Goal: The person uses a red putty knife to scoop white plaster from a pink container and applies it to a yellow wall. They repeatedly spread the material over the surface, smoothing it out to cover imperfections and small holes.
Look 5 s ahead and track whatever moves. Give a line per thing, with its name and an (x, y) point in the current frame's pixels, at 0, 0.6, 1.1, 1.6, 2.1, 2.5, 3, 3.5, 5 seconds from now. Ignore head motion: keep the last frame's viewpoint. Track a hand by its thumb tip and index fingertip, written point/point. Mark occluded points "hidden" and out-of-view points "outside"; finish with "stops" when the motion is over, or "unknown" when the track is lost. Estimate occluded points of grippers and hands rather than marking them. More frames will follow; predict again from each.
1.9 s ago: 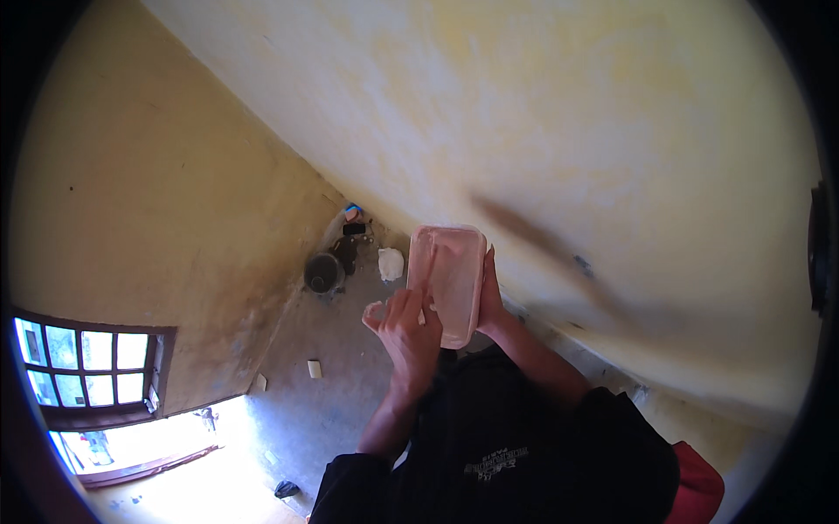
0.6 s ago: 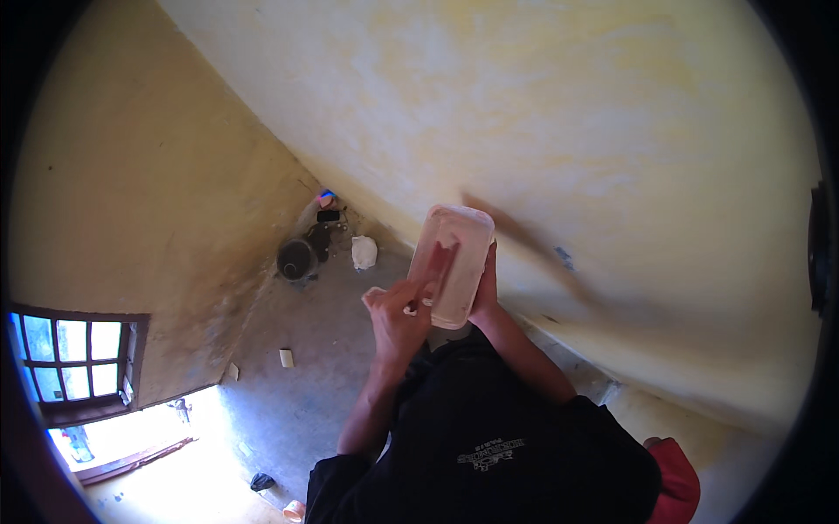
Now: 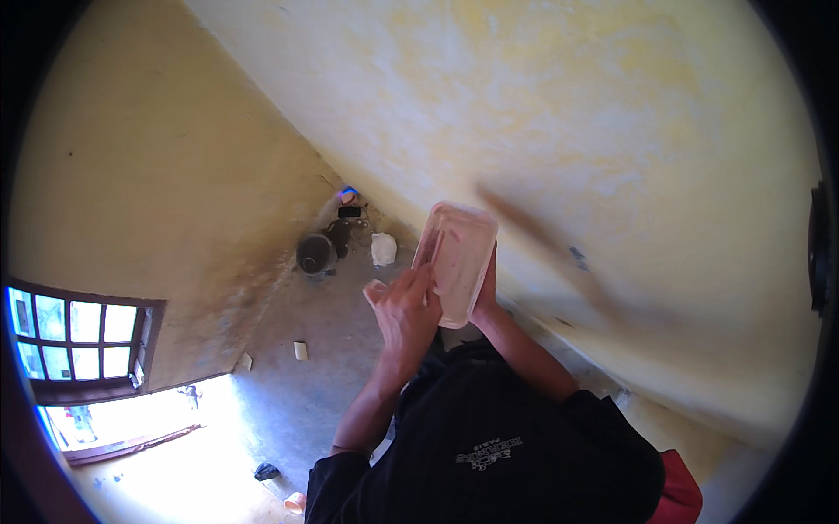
pink plastic container: (456, 263) (443, 265) (446, 270) (451, 271) (458, 270) (461, 271) (448, 268) (451, 273) (452, 283)
red putty knife: (431, 259) (443, 268) (459, 273) (462, 285) (460, 268) (474, 278) (464, 269) (458, 270) (448, 288)
left hand: (429, 285)/(431, 266) (440, 287)/(438, 281) (453, 288)/(451, 284) (454, 301)/(453, 298) (452, 285)/(451, 285) (466, 298)/(464, 301) (454, 286)/(455, 281) (454, 290)/(454, 288) (441, 305)/(438, 304)
right hand: (499, 240)/(454, 230) (491, 242)/(443, 232) (492, 245)/(443, 233) (496, 250)/(451, 235) (499, 249)/(457, 237) (496, 252)/(463, 241) (492, 252)/(452, 237) (492, 249)/(452, 238) (496, 250)/(446, 245)

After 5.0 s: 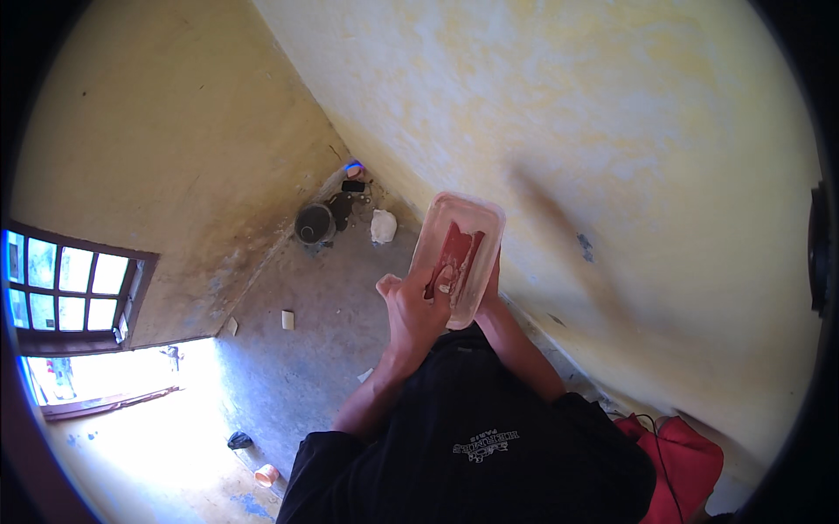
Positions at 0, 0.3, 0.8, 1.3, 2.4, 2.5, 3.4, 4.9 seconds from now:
pink plastic container: (458, 258) (455, 259) (450, 260) (448, 263) (447, 261) (446, 261) (473, 272) (482, 307)
red putty knife: (455, 259) (452, 252) (447, 262) (441, 262) (441, 268) (439, 268) (440, 242) hidden
left hand: (446, 275)/(443, 275) (438, 276)/(438, 276) (439, 280)/(436, 273) (429, 279)/(426, 271) (432, 280)/(430, 273) (430, 278)/(430, 271) (420, 257)/(427, 249) unknown

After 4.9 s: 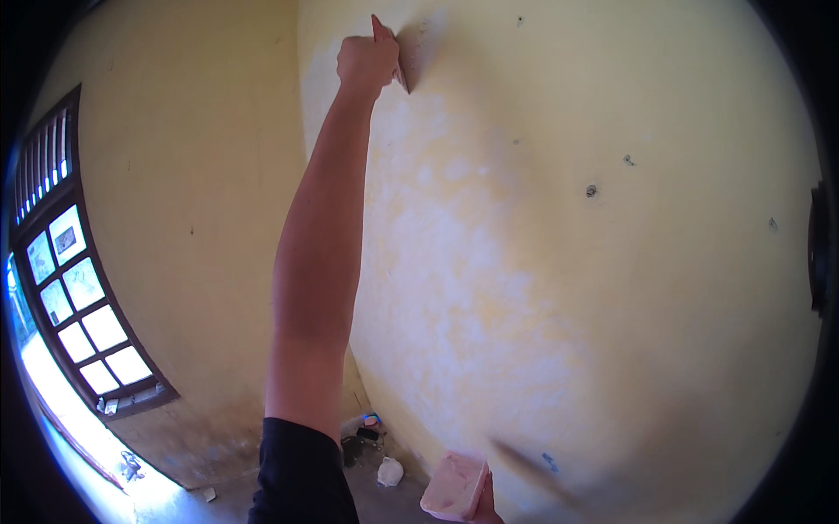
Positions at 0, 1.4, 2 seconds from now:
red putty knife: (395, 59) (432, 48) (397, 11)
left hand: (389, 34)/(392, 61) (397, 81)/(407, 62) outside/(387, 13)
right hand: (483, 464)/(452, 459) (484, 485)/(470, 464) (497, 477)/(471, 470)

